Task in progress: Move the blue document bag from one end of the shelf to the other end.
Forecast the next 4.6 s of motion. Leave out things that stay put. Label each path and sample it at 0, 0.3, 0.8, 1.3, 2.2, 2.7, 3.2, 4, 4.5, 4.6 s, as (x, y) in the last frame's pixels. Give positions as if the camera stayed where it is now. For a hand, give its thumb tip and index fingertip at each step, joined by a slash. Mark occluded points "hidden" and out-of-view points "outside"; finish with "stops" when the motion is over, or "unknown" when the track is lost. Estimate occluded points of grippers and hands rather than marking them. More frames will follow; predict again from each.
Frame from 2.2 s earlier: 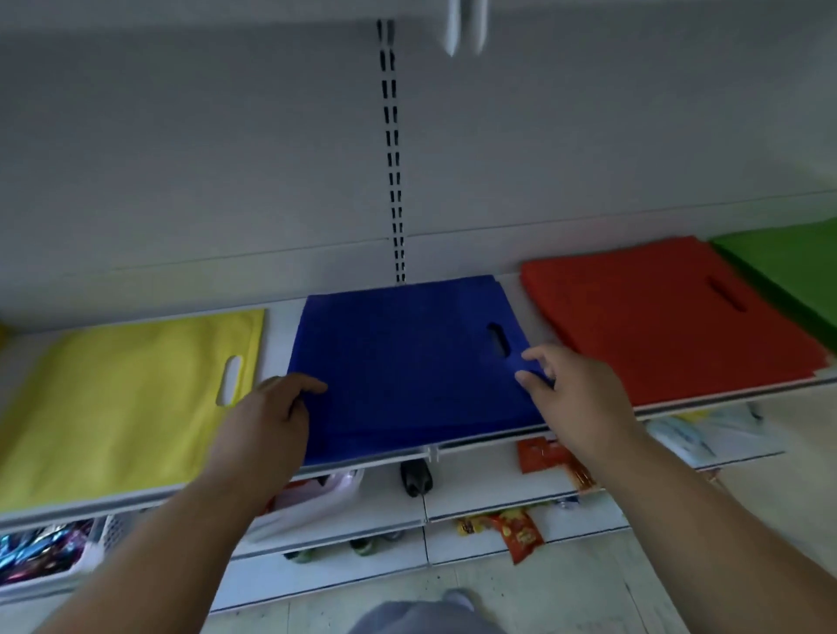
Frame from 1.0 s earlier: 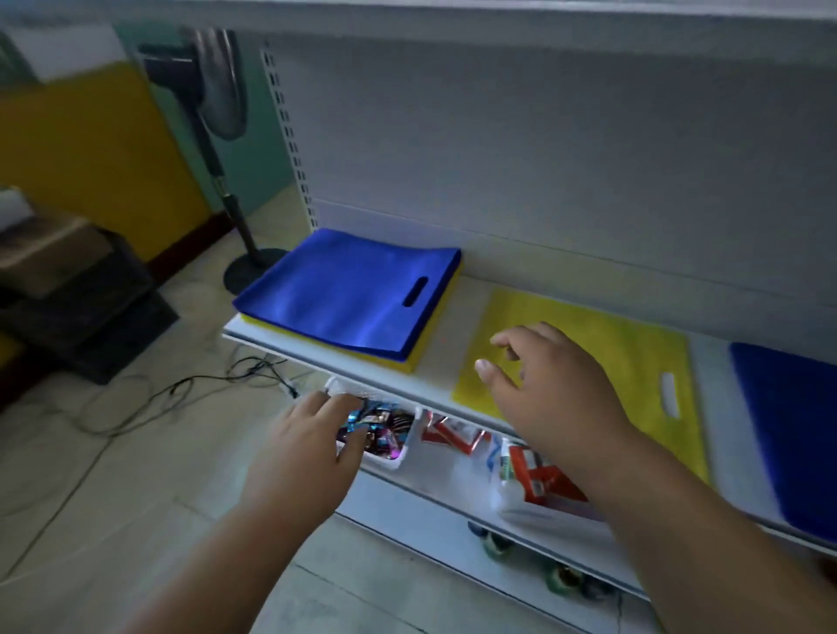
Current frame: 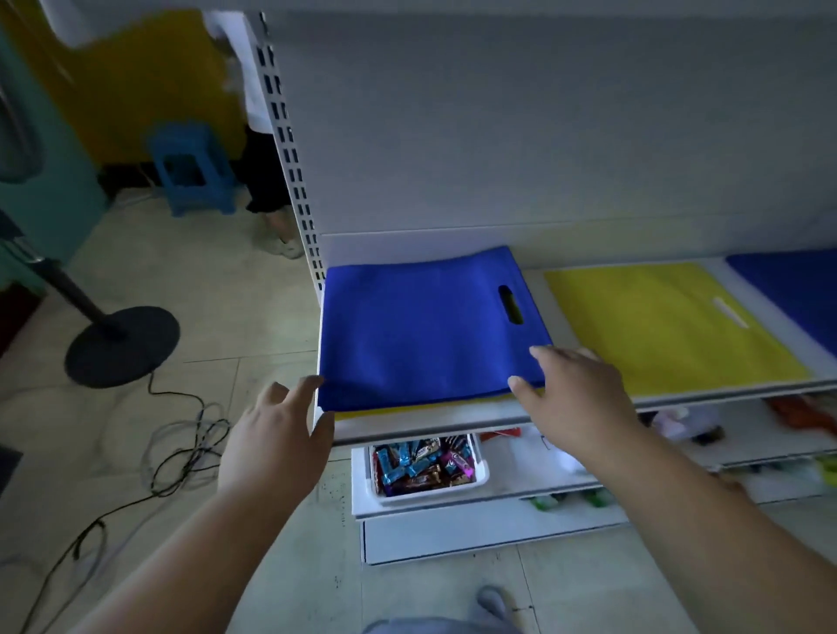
blue document bag: (425, 331) (425, 331) (407, 340) (396, 360) (824, 318) outside outside (824, 283) stops
left hand: (328, 408)/(319, 371) (322, 391)/(321, 370) (310, 380)/(308, 363) (289, 407)/(311, 393) (735, 343)/(756, 322) outside outside/(831, 314) (731, 422)/(712, 398) (499, 485)/(485, 451) (463, 483)/(449, 449)
right hand: (512, 373)/(534, 347) (503, 383)/(529, 348) (489, 405)/(520, 363) (506, 384)/(503, 348) outside outside outside outside/(819, 287) (627, 341)/(605, 306) (597, 337)/(579, 304)

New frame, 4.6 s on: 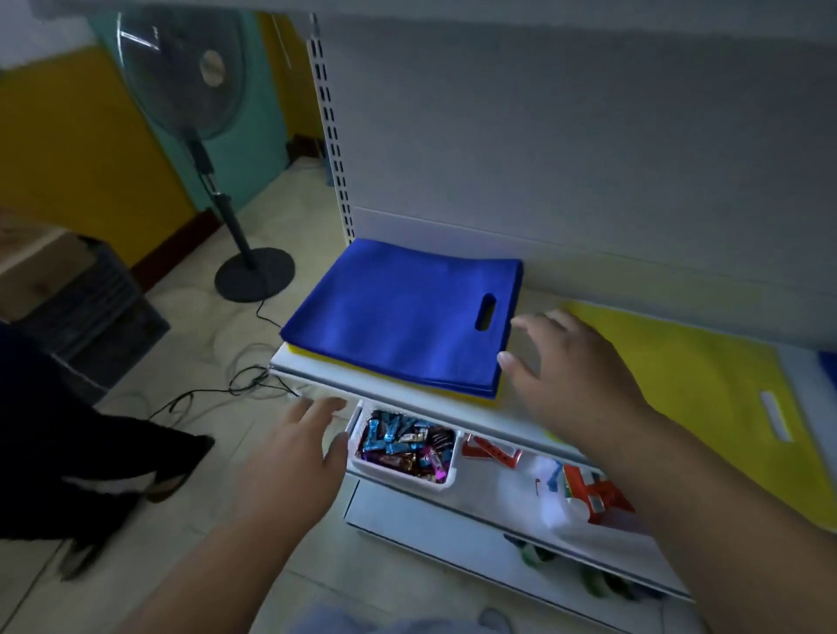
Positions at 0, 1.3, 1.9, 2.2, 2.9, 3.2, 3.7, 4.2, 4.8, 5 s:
blue document bag: (408, 314) (359, 305) (377, 279) (547, 296) outside outside outside (589, 312) stops
left hand: (339, 435)/(342, 404) (273, 321)/(281, 310) (271, 298)/(292, 286) (404, 328)/(425, 308) outside outside outside outside/(804, 527) (374, 493)/(367, 462) (324, 450)/(321, 424)
right hand: (504, 354)/(513, 320) (436, 354)/(470, 346) (489, 337)/(491, 317) (704, 391)/(710, 365) outside outside outside outside (536, 392)/(541, 346) (478, 360)/(489, 328)

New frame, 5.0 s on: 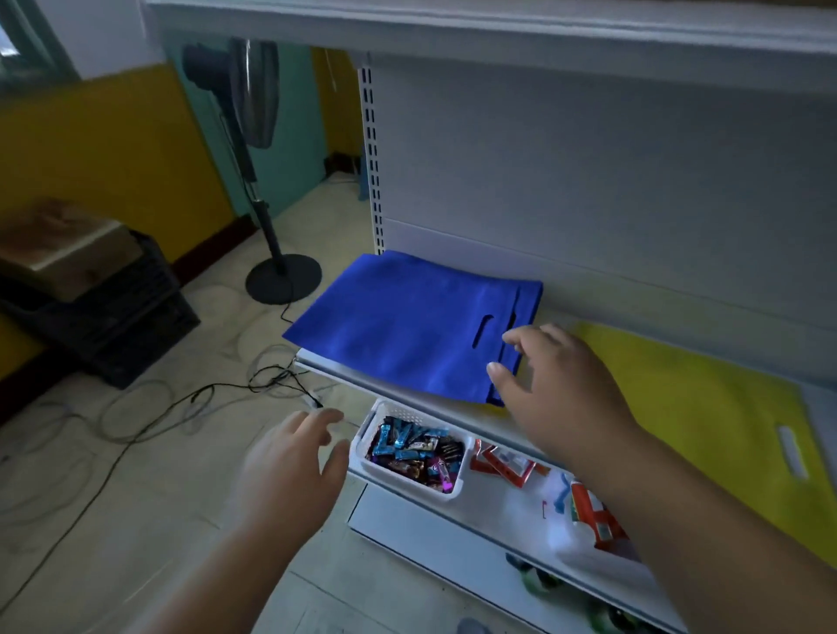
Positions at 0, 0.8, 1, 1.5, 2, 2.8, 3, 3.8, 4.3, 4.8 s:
blue document bag: (408, 324) (360, 306) (365, 308) (381, 314) (358, 317) (354, 324) (433, 326) outside outside outside
left hand: (341, 438)/(340, 413) (284, 313)/(295, 307) (288, 306)/(298, 300) (312, 306)/(323, 296) (278, 310)/(294, 302) (265, 312)/(275, 304) (313, 321)/(322, 314) outside outside outside
right hand: (492, 364)/(505, 336) (392, 369)/(453, 357) (427, 385)/(474, 377) (440, 372)/(479, 364) (425, 380)/(457, 376) (424, 389)/(433, 355) (513, 434)/(529, 389) outside outside outside

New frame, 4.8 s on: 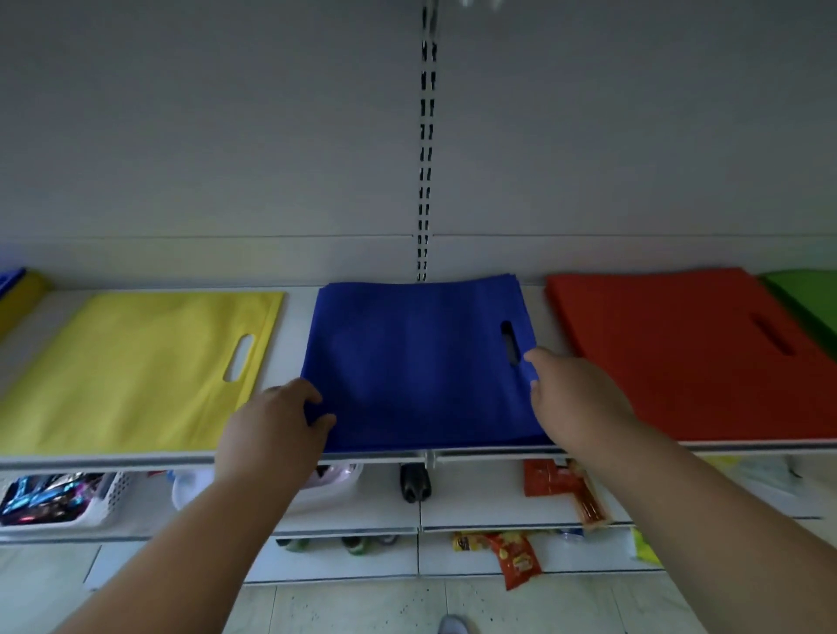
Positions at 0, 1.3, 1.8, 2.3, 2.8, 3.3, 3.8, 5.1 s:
blue document bag: (421, 363) hidden (378, 332) (378, 332) (378, 332) (378, 332) (378, 332) hidden
blue document bag: outside outside outside outside outside (97, 382) (396, 345) (249, 323)
left hand: (327, 407)/(314, 392) outside outside outside outside outside (247, 369)/(275, 358) outside
right hand: (544, 383)/(533, 363) outside outside outside outside (247, 502)/(288, 438) (517, 404)/(505, 358) outside/(8, 339)

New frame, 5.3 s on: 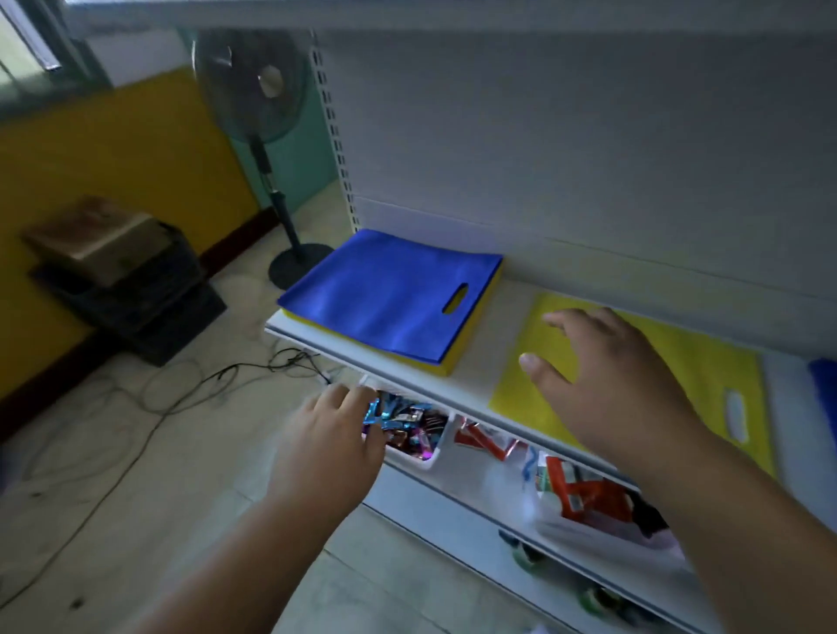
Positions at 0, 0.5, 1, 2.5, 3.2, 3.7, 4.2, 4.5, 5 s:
blue document bag: (395, 293) (395, 293) (437, 324) (415, 326) (392, 312) (400, 321) (629, 358) outside outside
left hand: (371, 428)/(368, 410) (284, 350)/(290, 340) (283, 296)/(291, 282) (267, 281)/(277, 272) (251, 276)/(260, 276) (255, 305)/(272, 303) (508, 381)/(534, 359) (744, 427)/(778, 405) outside
right hand: (526, 356)/(544, 318) (415, 300)/(436, 290) (400, 339)/(431, 337) (388, 338)/(423, 325) (278, 306)/(296, 285) (415, 331)/(436, 304) outside outside outside

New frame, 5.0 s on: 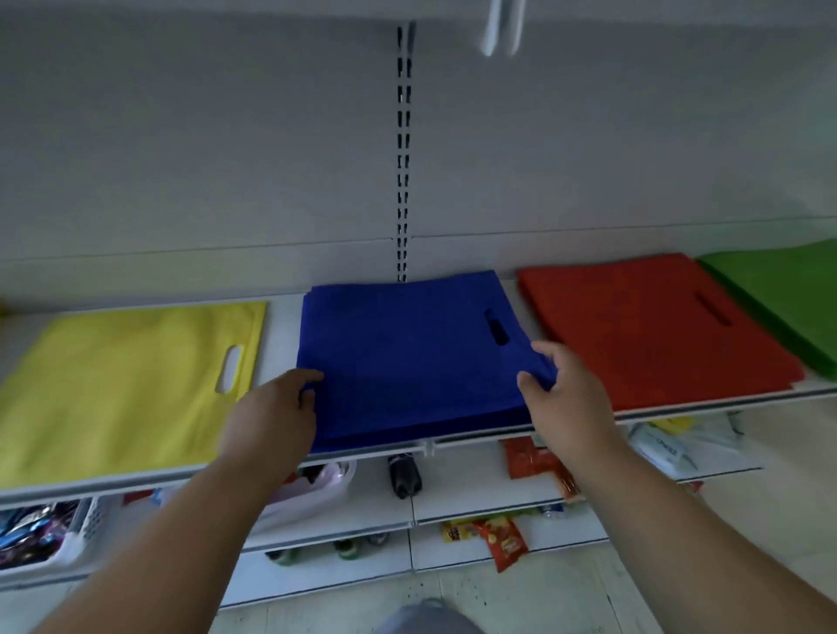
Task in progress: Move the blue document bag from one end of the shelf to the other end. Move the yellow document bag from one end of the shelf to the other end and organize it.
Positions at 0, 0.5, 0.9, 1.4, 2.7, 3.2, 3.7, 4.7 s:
blue document bag: (416, 353) (406, 358) (434, 340) (434, 340) (434, 340) (434, 340) hidden hidden
blue document bag: hidden hidden hidden hidden outside outside outside (434, 352)
left hand: (302, 387)/(318, 370) (316, 397)/(320, 370) (175, 457)/(177, 421) outside outside outside (67, 410)/(110, 375) (326, 406)/(327, 384)
right hand: (521, 368)/(529, 340) (514, 383)/(521, 363) (263, 379)/(286, 331) outside outside outside (363, 501)/(400, 441) (521, 372)/(517, 348)

